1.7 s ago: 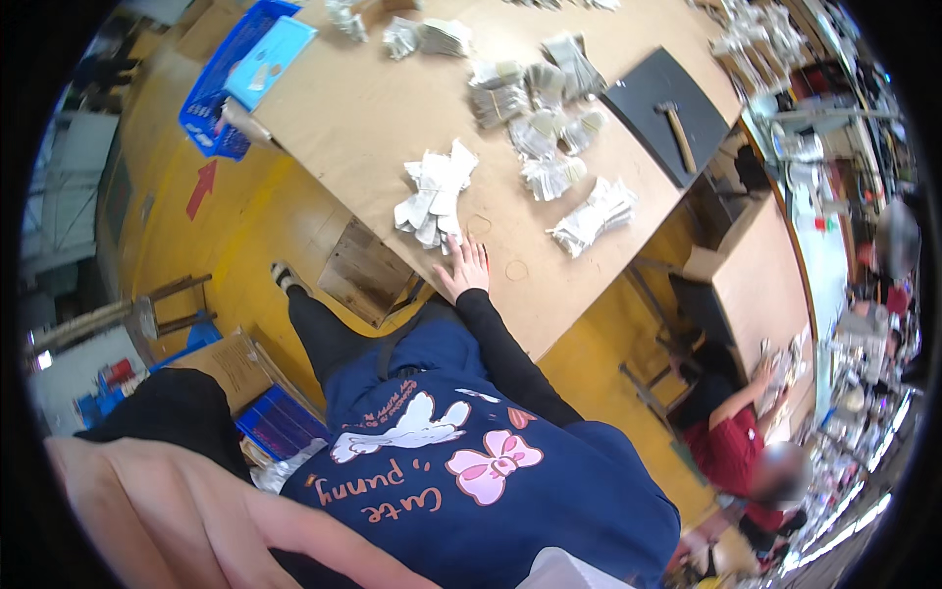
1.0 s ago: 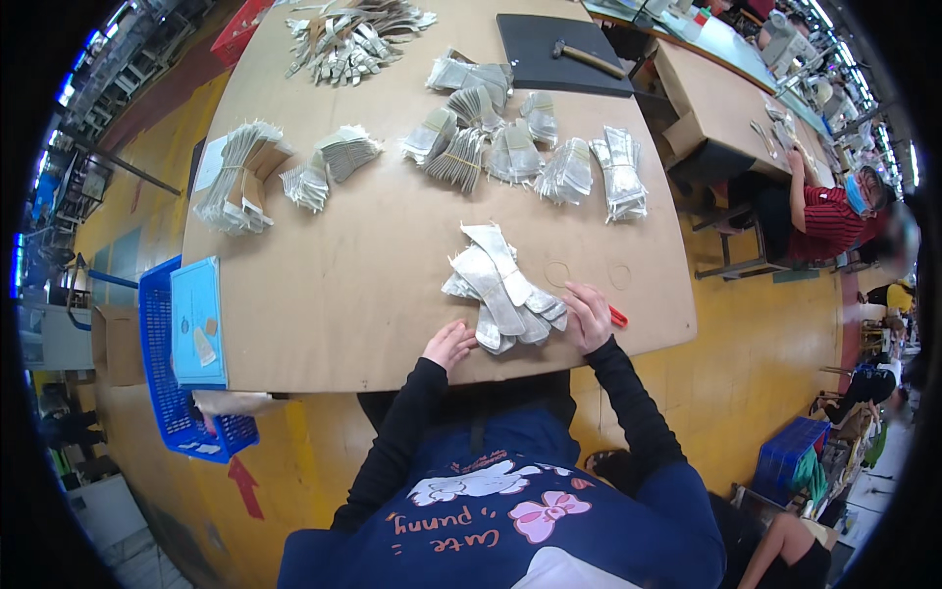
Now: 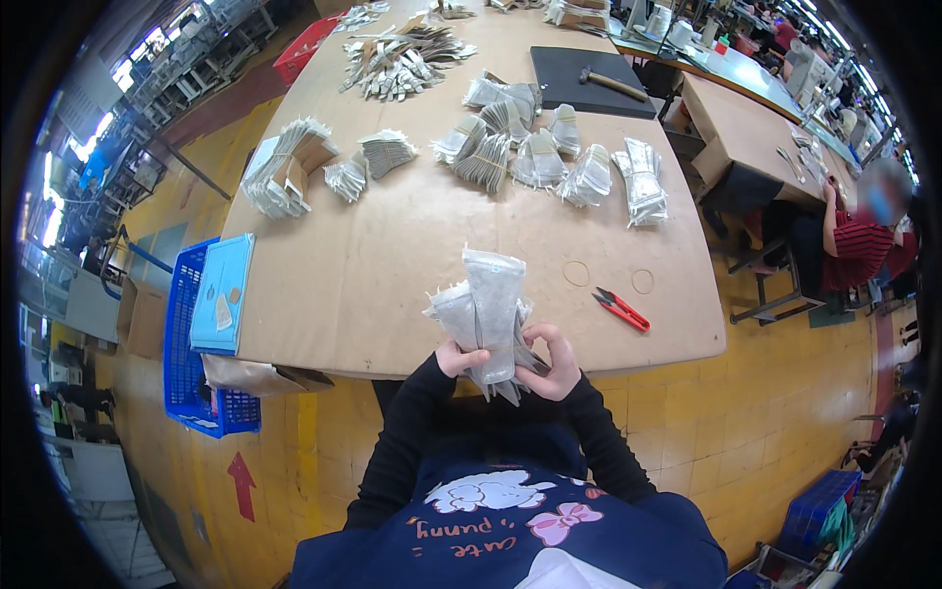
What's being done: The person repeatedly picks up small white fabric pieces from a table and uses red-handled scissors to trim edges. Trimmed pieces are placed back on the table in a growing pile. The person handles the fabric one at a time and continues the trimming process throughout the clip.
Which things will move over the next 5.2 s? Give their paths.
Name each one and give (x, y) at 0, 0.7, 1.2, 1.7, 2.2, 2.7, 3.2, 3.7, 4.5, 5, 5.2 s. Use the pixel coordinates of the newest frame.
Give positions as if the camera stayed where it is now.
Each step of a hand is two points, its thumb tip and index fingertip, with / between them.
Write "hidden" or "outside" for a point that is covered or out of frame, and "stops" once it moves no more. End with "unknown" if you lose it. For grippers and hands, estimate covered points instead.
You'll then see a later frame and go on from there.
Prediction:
red-handled thread snips: (621, 309) (621, 309) (621, 309) (597, 300) (601, 299) (600, 299) (598, 299) (597, 298) (594, 292) (601, 288) (601, 289)
stack of silvery-white fabric pieces: (486, 321) (443, 265) (497, 285) stops
silvery fabric piece with brown back: hidden hidden hidden hidden (506, 315) (455, 300) (451, 299) (451, 306) (421, 333) (456, 330) (460, 330)
left hand: (488, 354)/(498, 324) (428, 262)/(454, 255) (511, 351)/(514, 336) (494, 327)/(497, 303) (493, 344)/(493, 302) (459, 316)/(452, 294) (454, 318)/(449, 291) (452, 328)/(453, 297) (399, 322)/(421, 324) (433, 319)/(454, 332) (440, 319)/(462, 330)
right hand: (516, 367)/(525, 336) (563, 354)/(569, 353) (654, 294)/(666, 276) (600, 314)/(609, 296) (596, 308)/(608, 290) (597, 308)/(609, 287) (596, 307)/(609, 288) (597, 306)/(607, 287) (584, 306)/(594, 288) stops

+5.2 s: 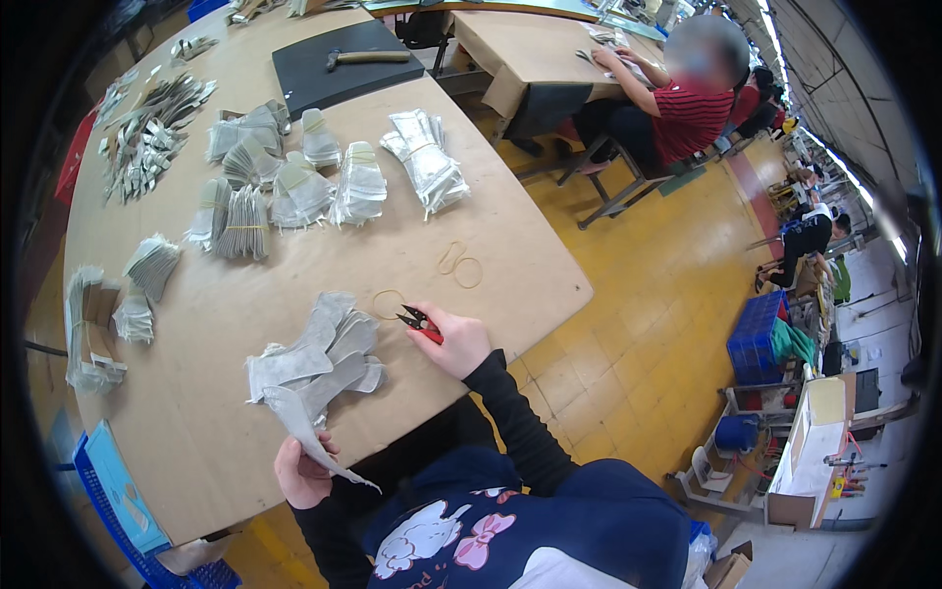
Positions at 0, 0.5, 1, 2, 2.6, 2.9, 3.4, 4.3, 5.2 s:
red-handled thread snips: (421, 324) (452, 324) (382, 415) (405, 410) (460, 359) (457, 359) (452, 372) (454, 325) (454, 321)
silvery fabric piece with brown back: (309, 436) (337, 424) (338, 458) (353, 474) (376, 441) (373, 437) (353, 430) (330, 403) (253, 468)
left hand: (284, 440)/(311, 432) (333, 438)/(327, 418) (325, 460)/(337, 442) (344, 479)/(352, 463) (342, 477)/(342, 471) (335, 476)/(337, 469) (326, 468)/(322, 452) (336, 432)/(288, 396) (207, 490)/(216, 422)
right hand: (415, 333)/(415, 306) (434, 331)/(440, 305) (365, 438)/(353, 409) (380, 432)/(387, 441) (429, 366)/(431, 373) (426, 366)/(420, 364) (423, 389)/(406, 376) (455, 332)/(450, 306) (449, 324)/(449, 300)

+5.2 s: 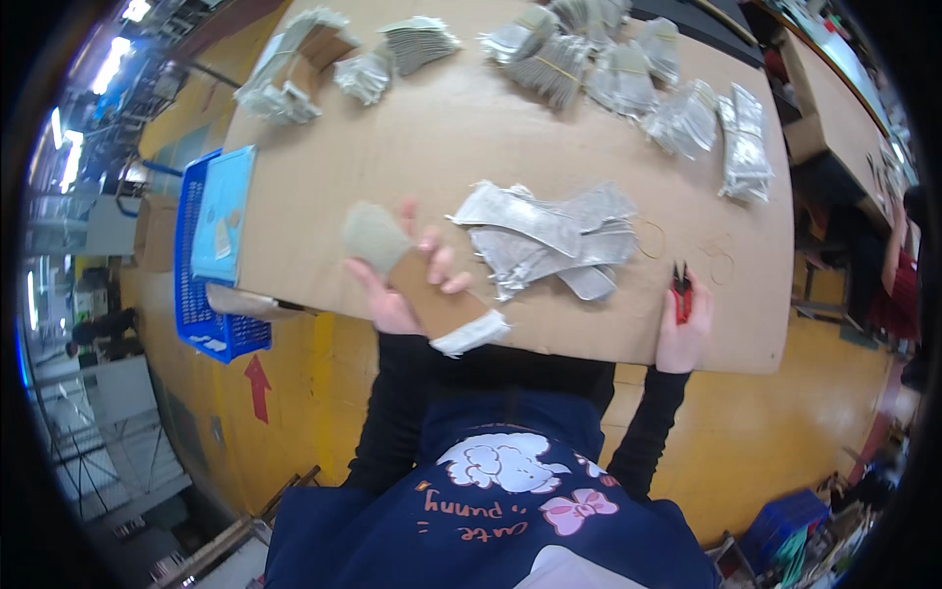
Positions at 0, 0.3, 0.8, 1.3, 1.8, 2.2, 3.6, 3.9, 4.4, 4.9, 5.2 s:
red-handled thread snips: (681, 293) (682, 288) (679, 295) (569, 315) (616, 295) (654, 278) (684, 280) (687, 282) (550, 309) (563, 314) (537, 320)
silvery fabric piece with brown back: (422, 280) (439, 273) (397, 256) stops
silvery fabric piece with brown back: hidden hidden hidden hidden hidden hidden (466, 222) (516, 228) (516, 298) (509, 303) (500, 314)
left hand: (339, 265)/(407, 209) (380, 250)/(426, 200) (523, 287)/(502, 267) (510, 296)/(506, 295) (513, 308)/(511, 303) (521, 303)/(518, 267) (433, 184)/(473, 162) (495, 193)/(541, 177) (517, 275)/(544, 253) (508, 283)/(537, 260) (497, 290)/(529, 263)
right hand: (675, 291)/(691, 273) (673, 289)/(694, 270) (680, 297)/(693, 283) (572, 321)/(564, 304) (537, 304)/(530, 303) (642, 289)/(647, 270) (675, 275)/(691, 261) (678, 277)/(694, 261) (557, 323)/(549, 295) (551, 327)/(534, 299) (546, 331)/(533, 299)

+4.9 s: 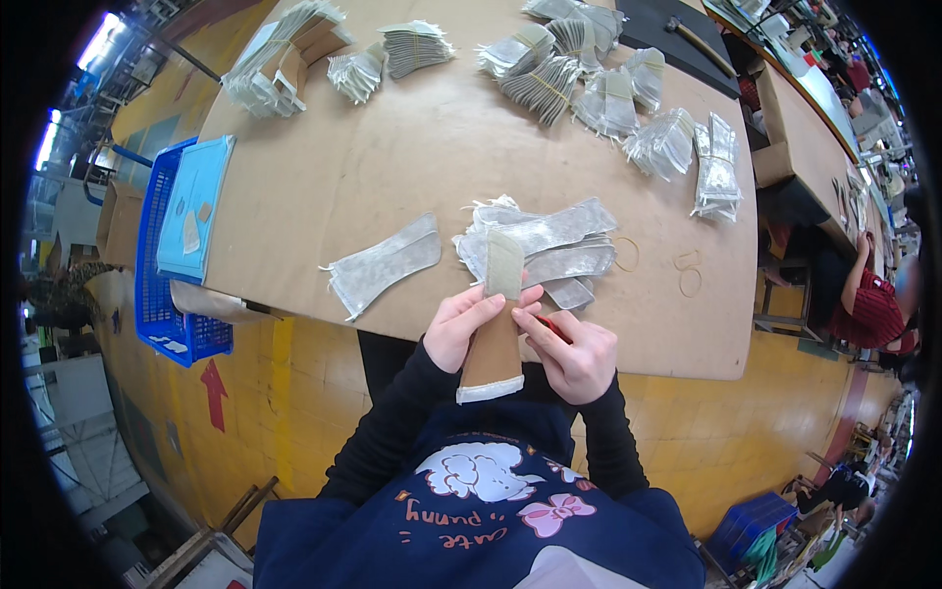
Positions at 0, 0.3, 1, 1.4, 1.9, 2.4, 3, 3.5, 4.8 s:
red-handled thread snips: (548, 327) (524, 333) (521, 331) (526, 328) (542, 337) (535, 339) (528, 341) (545, 337) (755, 202)
silvery fabric piece with brown back: (496, 315) (487, 326) (485, 328) (500, 341) (486, 338) (486, 335) (490, 334) (491, 339) (422, 279)
left hand: (497, 296)/(522, 274) (487, 302)/(515, 277) (484, 310)/(511, 283) (493, 317)/(522, 301) (484, 315)/(516, 297) (481, 309)/(507, 288) (488, 312)/(514, 292) (485, 314)/(511, 292) (412, 264)/(426, 233)
right hand: (535, 339)/(521, 312) (531, 343)/(522, 312) (527, 344)/(522, 309) (528, 345)/(527, 306) (525, 352)/(514, 323) (564, 349)/(565, 330) (527, 350)/(521, 315) (537, 345)/(523, 321) (744, 185)/(744, 180)

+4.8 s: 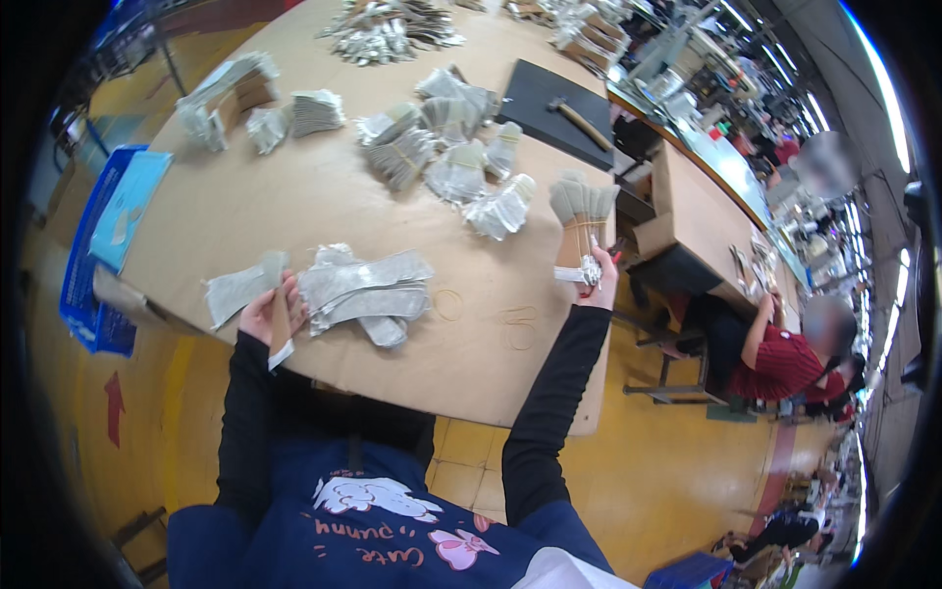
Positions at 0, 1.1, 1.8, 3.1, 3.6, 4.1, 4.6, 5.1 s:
red-handled thread snips: (609, 261) hidden (275, 371) (324, 332) (312, 339) (307, 339) (301, 340) (296, 341)
silvery fabric piece with brown back: (278, 309) (292, 335) (257, 375) (289, 340) stops
banded bundle of silvery fabric pieces: (581, 230) (544, 232) stops
left hand: (272, 293)/(288, 270) (300, 344)/(287, 289) (264, 376)/(258, 307) (299, 340)/(291, 278) (301, 351)/(290, 278) (300, 361)/(294, 284) stops
right hand: (596, 245)/(598, 241) (422, 330)/(419, 298) (290, 380)/(263, 351) (320, 351)/(303, 318) (316, 351)/(303, 320) (309, 350)/(292, 319) stops

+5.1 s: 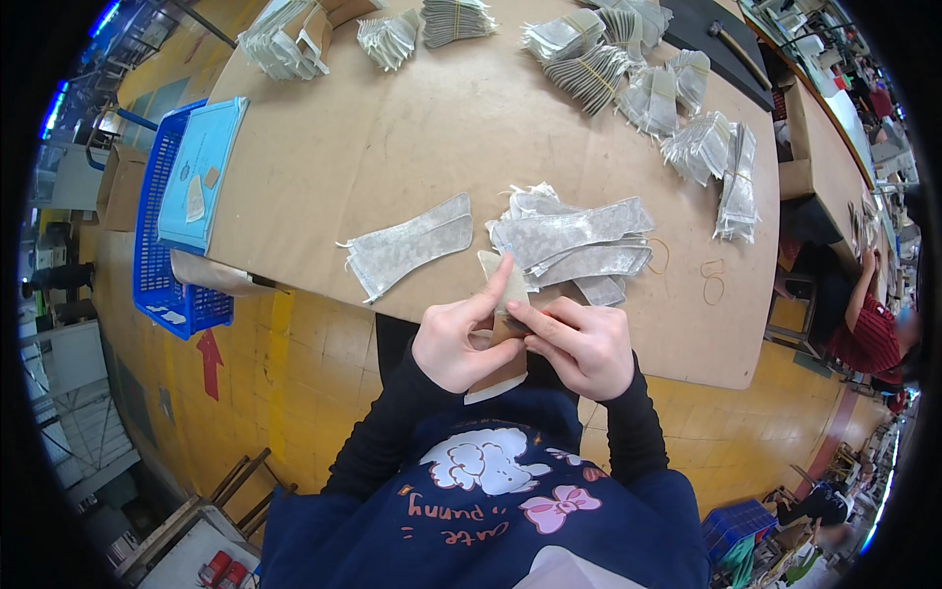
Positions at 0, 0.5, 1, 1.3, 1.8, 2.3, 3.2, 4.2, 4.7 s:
red-handled thread snips: (518, 325) (541, 320) (647, 310) (666, 305) (610, 338) (561, 330) (644, 299) (675, 304) (697, 304)
silvery fabric piece with brown back: (409, 244) (409, 244) (415, 240) (402, 243) (471, 272) (482, 266) (494, 279) (386, 209) (430, 245)
silvery fabric piece with brown back: (500, 327) (501, 323) (401, 247) (418, 243) (484, 268) (515, 280) (606, 287) hidden hidden
left hand: (513, 344)/(505, 254) (499, 338)/(491, 250) (428, 262)/(424, 206) (403, 237)/(413, 198) (445, 240)/(504, 222) (502, 258)/(518, 239) (507, 264)/(521, 247) (404, 236)/(380, 188) (494, 448)/(568, 428)
right hand: (532, 339)/(518, 302) (545, 334)/(524, 310) (626, 313)/(668, 264) (647, 312)/(683, 266) (587, 339)/(595, 297) (534, 337)/(551, 291) (619, 293)/(620, 295) (653, 293)/(655, 284) (673, 292)/(676, 279)

